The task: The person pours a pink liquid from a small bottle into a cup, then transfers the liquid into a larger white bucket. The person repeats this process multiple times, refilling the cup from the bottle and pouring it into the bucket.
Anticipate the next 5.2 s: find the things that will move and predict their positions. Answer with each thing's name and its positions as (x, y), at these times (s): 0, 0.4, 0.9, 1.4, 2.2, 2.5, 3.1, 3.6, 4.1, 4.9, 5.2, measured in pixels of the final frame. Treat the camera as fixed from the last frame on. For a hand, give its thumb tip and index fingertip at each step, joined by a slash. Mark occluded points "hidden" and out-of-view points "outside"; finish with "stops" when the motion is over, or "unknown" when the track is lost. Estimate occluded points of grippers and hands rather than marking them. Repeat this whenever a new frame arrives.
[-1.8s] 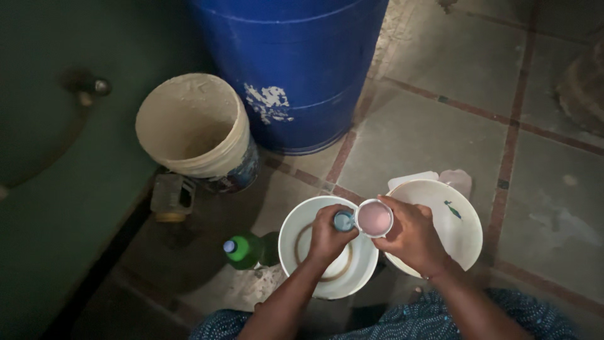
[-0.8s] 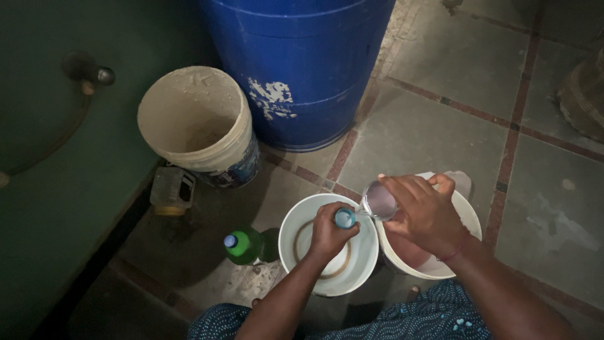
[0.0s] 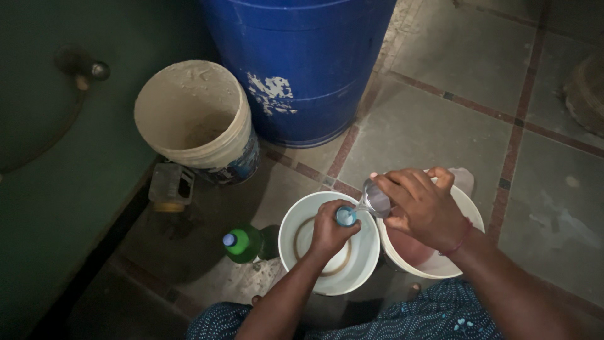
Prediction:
small steel cup: (377, 198) (369, 202) (366, 203) (409, 231) (399, 210) (423, 203) (377, 215) (368, 213) (369, 211) (420, 230) (411, 233)
teal plastic bottle: (345, 216) (345, 216) (346, 215) (336, 220) (338, 218) (340, 214) (344, 220) (345, 221) (345, 220) (334, 225) (329, 230)
left hand: (357, 225)/(351, 208) (357, 224)/(350, 207) (359, 225)/(349, 205) (349, 227)/(342, 212) (351, 224)/(345, 210) (353, 222)/(346, 207) (357, 229)/(350, 212) (356, 229)/(349, 211) (357, 231)/(349, 211) (346, 231)/(340, 215) (339, 234)/(333, 220)
right hand: (379, 222)/(374, 178) (377, 221)/(358, 186) (375, 219)/(354, 183) (406, 238)/(416, 223) (393, 217)/(404, 197) (412, 215)/(433, 191) (379, 238)/(385, 197) (377, 234)/(371, 195) (374, 234)/(372, 192) (409, 230)/(426, 224) (400, 234)/(417, 236)

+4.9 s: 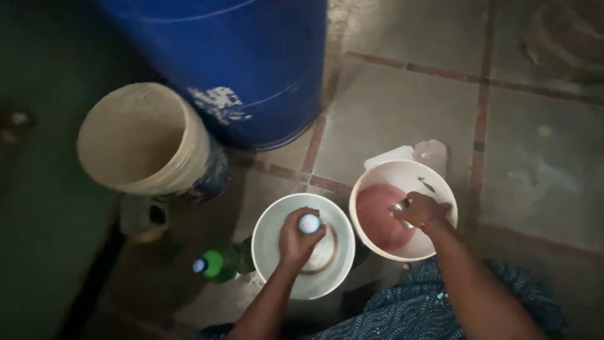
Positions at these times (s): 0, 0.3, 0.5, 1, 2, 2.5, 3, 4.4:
small steel cup: (402, 211) (395, 214) (387, 218) stops
teal plastic bottle: (310, 225) (306, 230) (305, 233) (326, 217) (494, 136) (435, 170) (333, 232) (300, 254)
teal bottle cap: hidden (452, 194) (452, 194) (455, 198) (461, 206) (477, 155) (369, 192) hidden
left hand: (323, 228)/(315, 214) (316, 232)/(309, 220) (308, 234)/(300, 221) (318, 209)/(311, 196) (492, 136)/(484, 119) (435, 164)/(428, 147) (349, 216)/(338, 199) (332, 278)/(287, 216)
right hand: (390, 214)/(407, 203) (383, 217)/(401, 215) (381, 222)/(392, 214) (418, 186)/(421, 190) (461, 210)/(470, 203) (481, 175)/(506, 133) (385, 216)/(354, 164) (307, 248)/(300, 215)

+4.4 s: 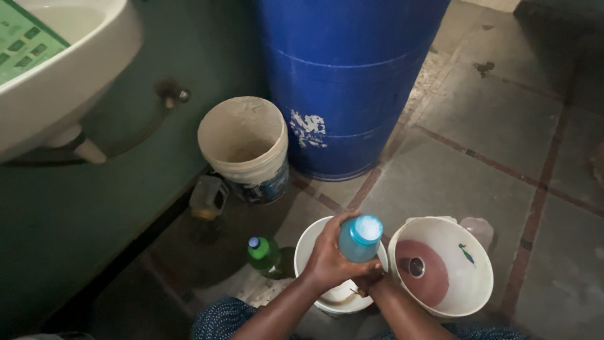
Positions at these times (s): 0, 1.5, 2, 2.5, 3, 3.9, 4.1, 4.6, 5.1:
teal plastic bottle: (357, 243) (330, 248) (330, 249) (327, 249) (325, 242) (328, 241) (327, 241) (330, 242) (332, 243)
left hand: (377, 267)/(354, 213) (346, 265)/(326, 221) (343, 265)/(330, 222) (341, 266)/(327, 223) (340, 262)/(325, 219) (341, 260)/(328, 216) stops
right hand: (338, 265)/(340, 236) (342, 256)/(316, 234) (328, 257)/(327, 229) (335, 233)/(356, 230) (329, 246)/(341, 220) (339, 249)/(321, 224) (328, 248)/(334, 222) (334, 251)/(337, 215) (332, 255)/(324, 227)

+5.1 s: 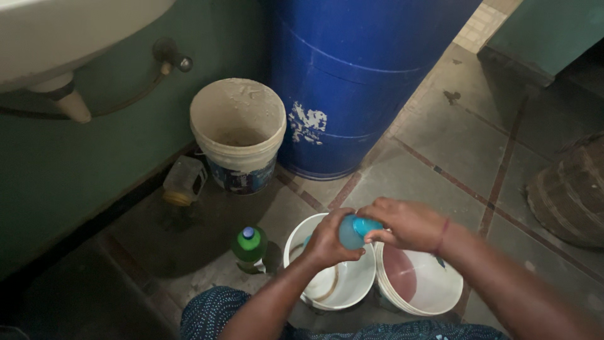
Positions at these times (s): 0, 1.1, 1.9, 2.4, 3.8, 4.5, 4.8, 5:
teal plastic bottle: (350, 234) (347, 232) (352, 234) (350, 234) (303, 186) (299, 204) (299, 201) (291, 208)
teal bottle cap: (367, 227) (362, 220) (368, 224) (363, 222) (280, 181) (275, 203) (279, 199) (281, 199)
left hand: (360, 254)/(350, 210) (360, 252)/(350, 209) (361, 255)/(353, 210) (365, 254)/(355, 211) (289, 199)/(267, 174) (281, 207)/(274, 204) (280, 209)/(273, 200) (277, 207)/(275, 198)
right hand: (367, 243)/(356, 216) (365, 222)/(365, 198) (370, 246)/(358, 203) (358, 229)/(361, 208) (455, 232)/(448, 233) (434, 233)/(436, 232) (405, 226)/(402, 221) (380, 220)/(378, 219)

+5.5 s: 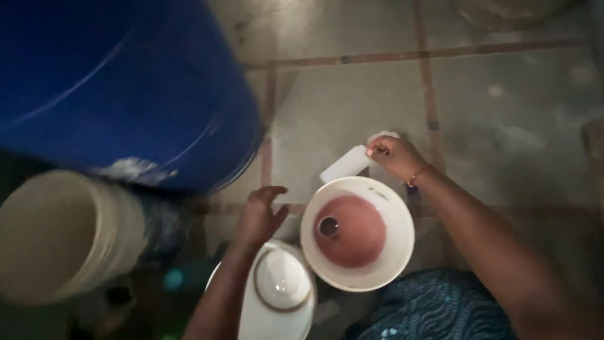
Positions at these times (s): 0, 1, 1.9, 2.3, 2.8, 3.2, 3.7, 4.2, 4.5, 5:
large clear plastic bottle: (382, 142) (389, 174) (230, 217) (234, 278) (233, 318) (250, 281) (257, 282) (258, 280) (259, 278) (258, 271)
small blue bottle cap: hidden hidden hidden (271, 240) (197, 304) (305, 200) (377, 204) (406, 205) (407, 208) hidden
left hand: (287, 207)/(285, 188) (399, 194)/(399, 179) (296, 240)/(280, 187) (268, 304)/(212, 244) outside/(209, 267) (262, 300)/(208, 258) (267, 297)/(228, 266) (273, 292)/(238, 265) (275, 289)/(241, 261) (267, 283)/(239, 261)
right hand: (368, 153)/(368, 150) (389, 197)/(408, 183) (325, 188)/(335, 200) (259, 265)/(270, 230) (226, 311)/(199, 323) (308, 209)/(309, 186) (401, 164)/(405, 161) (407, 211)/(403, 208) (407, 213)/(406, 208) (376, 193)/(370, 189)

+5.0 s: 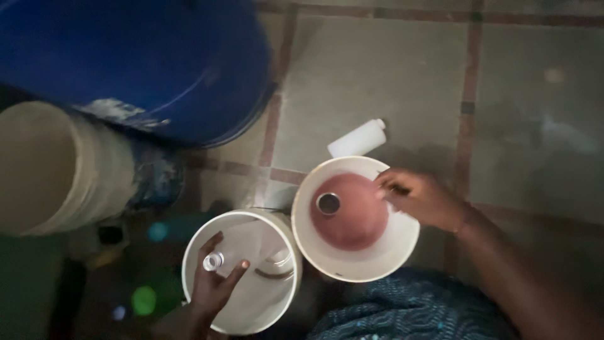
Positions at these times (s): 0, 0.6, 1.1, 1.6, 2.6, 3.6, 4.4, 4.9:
small steel cup: (327, 203) (327, 203) (328, 201) (332, 195) (316, 281) (310, 265) (289, 274) (251, 306)
large clear plastic bottle: (239, 249) (242, 247) (236, 240) (240, 246) (225, 285) (237, 266) (241, 262) (244, 264)
left hand: (246, 264)/(220, 235) (243, 252)/(229, 228) (237, 241)/(224, 220) (241, 241)/(227, 220) (228, 273)/(216, 244) (239, 257)/(227, 232) (246, 256)/(237, 231) (252, 257)/(244, 233)
right hand: (382, 194)/(376, 186) (337, 211)/(337, 196) (341, 206)/(347, 196) (345, 198)/(349, 188) (346, 239)/(362, 230) (338, 229)/(359, 230) (330, 237)/(363, 207) (307, 261)/(327, 221)

